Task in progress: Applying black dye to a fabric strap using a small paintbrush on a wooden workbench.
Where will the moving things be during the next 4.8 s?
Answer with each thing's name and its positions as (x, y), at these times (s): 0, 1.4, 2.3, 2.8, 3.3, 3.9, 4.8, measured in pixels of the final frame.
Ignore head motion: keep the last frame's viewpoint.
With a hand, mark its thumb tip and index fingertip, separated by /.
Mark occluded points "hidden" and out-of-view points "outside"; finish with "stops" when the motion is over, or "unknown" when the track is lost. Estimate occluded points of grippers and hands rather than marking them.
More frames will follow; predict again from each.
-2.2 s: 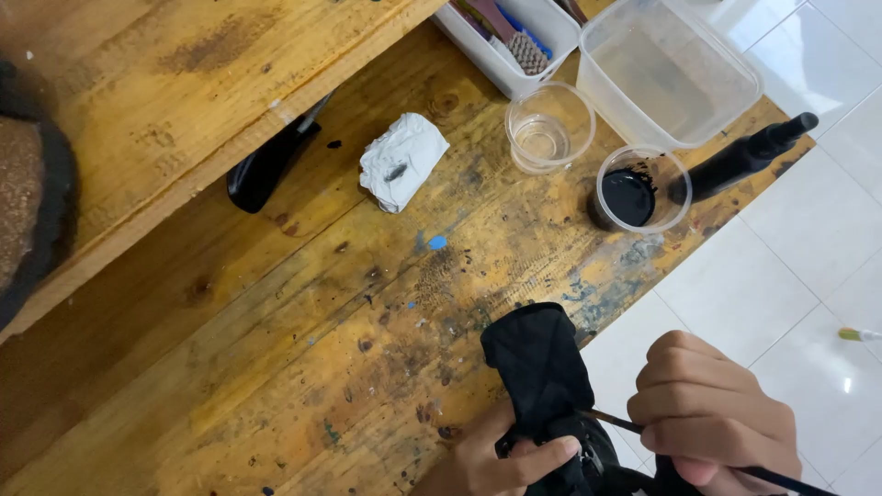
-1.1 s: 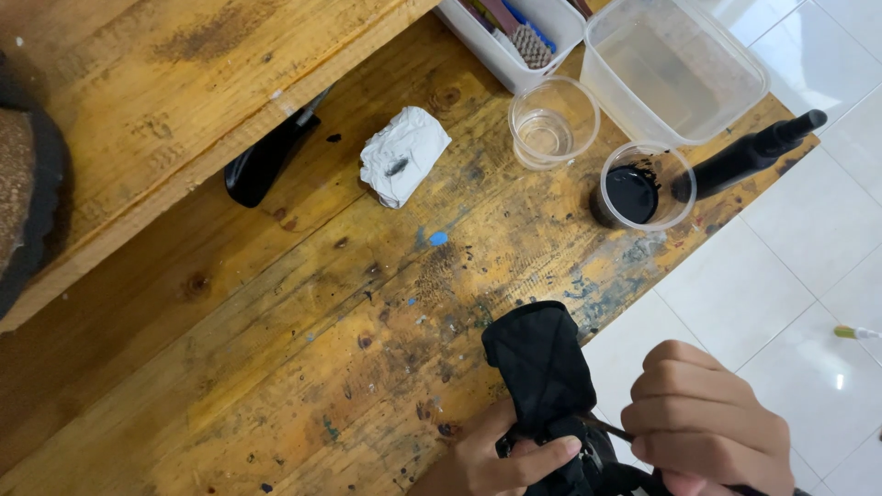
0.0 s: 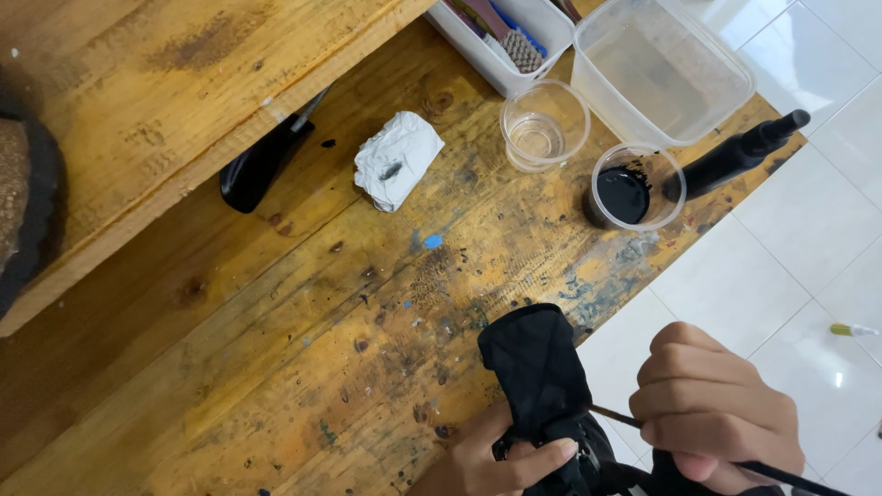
small black-handled paintbrush: (714, 449) (692, 460) (656, 476) (672, 464) (816, 325) (753, 218) (657, 473)
left hand: (540, 469)/(572, 435) (551, 484)/(564, 417) (556, 459)/(552, 397) (560, 448)/(557, 399) (540, 464)/(559, 433) (551, 440)/(546, 397) (554, 438)/(541, 399)
right hand: (683, 455)/(648, 437) (654, 454)/(648, 451) (648, 465)/(671, 478) (634, 454)/(654, 465) (843, 357)/(821, 329) (731, 195)/(722, 202) (699, 469)/(673, 466)

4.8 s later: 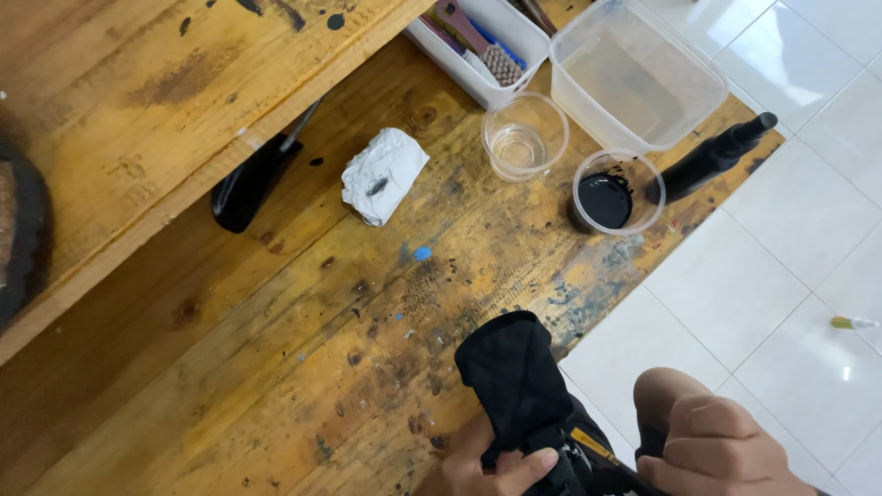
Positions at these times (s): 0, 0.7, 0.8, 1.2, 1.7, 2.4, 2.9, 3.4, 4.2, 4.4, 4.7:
black padded fabric strap: (524, 397) (525, 399) (524, 399) (526, 400) (491, 394) (395, 396) (410, 395) (454, 406) (425, 426) (428, 420) (434, 419)
small black-handled paintbrush: (641, 478) (631, 483) (623, 475) (633, 476) (738, 289) (650, 202) (670, 216) (600, 469) (558, 454) (545, 466) (543, 473)
left hand: (543, 447)/(532, 408) (540, 470)/(543, 425) (544, 453)/(535, 413) (543, 469)/(548, 425) (514, 449)/(505, 411) (426, 422)/(397, 390) (445, 432)/(436, 412) (487, 464)/(483, 401) outside/(455, 411) (465, 491)/(447, 410) (471, 485)/(463, 427)
right hand: (680, 472)/(656, 470) (647, 486)/(629, 469) (641, 486)/(626, 470) (655, 478)/(643, 476) (758, 339)/(787, 335) (630, 186)/(627, 198) (656, 196)/(651, 209) (585, 432)/(608, 476) (556, 460)/(552, 437) (548, 467)/(542, 447) (543, 472)/(540, 455)

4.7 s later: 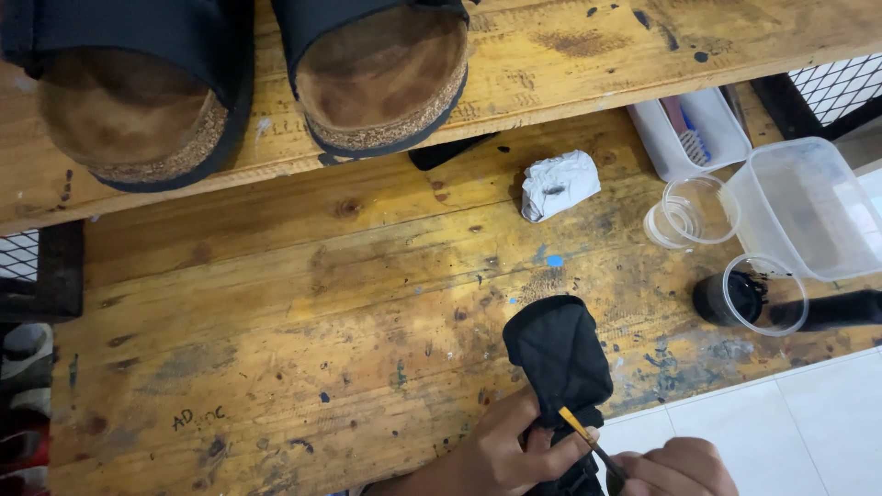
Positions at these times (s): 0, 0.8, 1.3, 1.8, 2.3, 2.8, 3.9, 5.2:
black padded fabric strap: (562, 378) (562, 379) (560, 377) (559, 377) (560, 378) (559, 380) (558, 376) (538, 380)
small black-handled paintbrush: (620, 477) (618, 472) (613, 483) (617, 475) (615, 487) (611, 491) (622, 478) outside
left hand: (579, 443)/(584, 397) (581, 440)/(589, 393) (587, 440)/(592, 390) (579, 434)/(588, 387) (584, 441)/(587, 407) (585, 441)/(593, 396) (580, 433)/(592, 396) (563, 430)/(555, 397)
right hand: (625, 474)/(619, 463) (632, 479)/(633, 465) (608, 478)/(611, 486) (618, 470)/(628, 473) (605, 484)/(610, 491) (612, 479)/(610, 483) (616, 437)/(619, 486) outside/(862, 394)

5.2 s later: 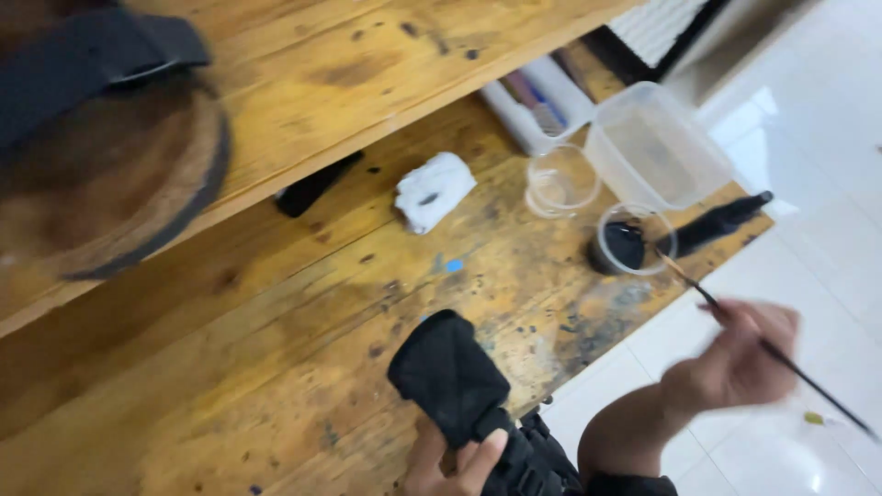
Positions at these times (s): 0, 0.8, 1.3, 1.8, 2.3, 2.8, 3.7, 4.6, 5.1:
black padded fabric strap: (460, 394) (457, 384) (477, 390) stops
small black-handled paintbrush: (761, 342) (665, 241) (621, 446) (559, 480) (562, 484) (554, 481) (538, 474) (551, 485) (553, 489)
left hand: (496, 435)/(479, 406) (497, 421)/(460, 388) (511, 443)/(497, 381) (511, 452)/(505, 383) (512, 454)/(507, 387) (511, 455)/(509, 401) (513, 453)/(506, 420) (515, 457)/(505, 404) (515, 450)/(513, 395)
right hand: (744, 315)/(716, 318) (656, 227)/(647, 236) (699, 408)/(693, 436) (562, 459)/(555, 463) (575, 427)/(558, 472) (562, 451)/(557, 464) (546, 462)/(542, 465) (561, 437)/(554, 475) (571, 423)/(558, 483)

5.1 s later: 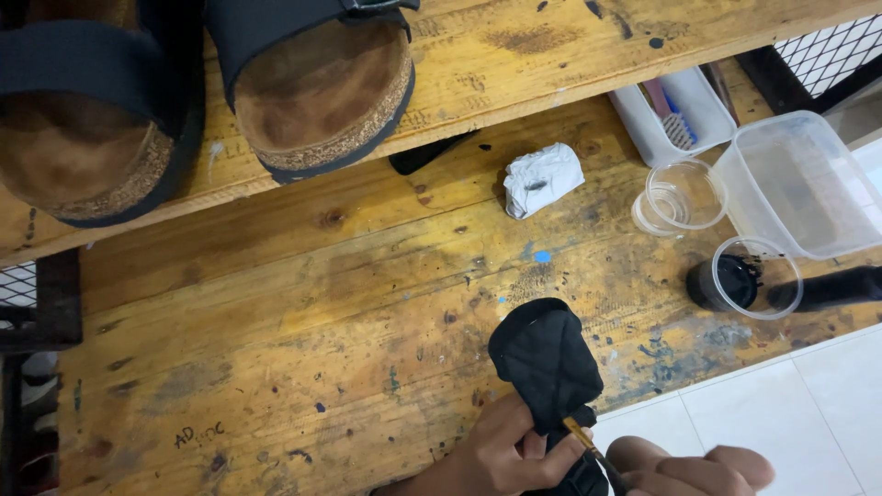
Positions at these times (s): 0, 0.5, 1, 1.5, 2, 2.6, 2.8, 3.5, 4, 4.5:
black padded fabric strap: (551, 380) (550, 376) (549, 377) (549, 378) (538, 382) (523, 375) (522, 376) (540, 374) (544, 382) (549, 387)
small black-handled paintbrush: (622, 485) (618, 481) (613, 474) (618, 471) outside (797, 287) (790, 282) (881, 416) (641, 493) (647, 494)
left hand: (578, 440)/(583, 389) (570, 446)/(573, 395) (570, 445)/(577, 415) (576, 440)/(568, 408) (565, 432)/(554, 393) (554, 433)/(535, 383) (557, 423)/(526, 379) (566, 429)/(556, 376) (562, 461)/(571, 414) (580, 438)/(568, 384)
right hand: (654, 429)/(629, 480) (636, 437)/(647, 478) (623, 427)/(622, 457) (627, 438)/(623, 461) (874, 362)/(833, 365) (794, 268)/(769, 272) (791, 264)/(767, 265) (868, 388)/(844, 382) (635, 477)/(628, 494) (644, 478)/(632, 481)

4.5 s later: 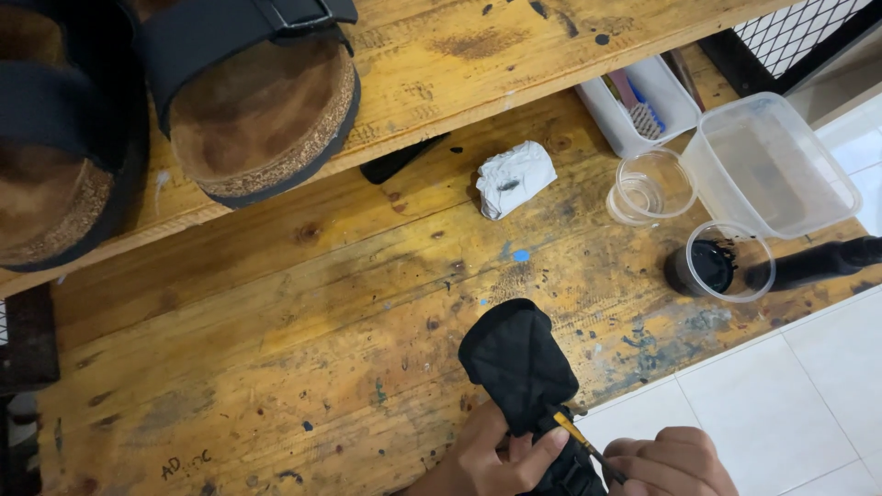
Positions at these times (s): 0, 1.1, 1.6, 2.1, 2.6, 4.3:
small black-handled paintbrush: (627, 482) (626, 468) (632, 479) (625, 463) (628, 476) (832, 403)
left hand: (559, 431)/(548, 377) (560, 439)/(540, 366) (562, 443)/(544, 368) (558, 445)/(538, 365) (561, 440)/(549, 372) (545, 454)/(543, 394)
right hand: (622, 466)/(612, 470) (627, 454)/(627, 465) (625, 446)/(630, 470) (618, 449)/(627, 461) (619, 445)/(624, 472) (835, 380)/(806, 377)

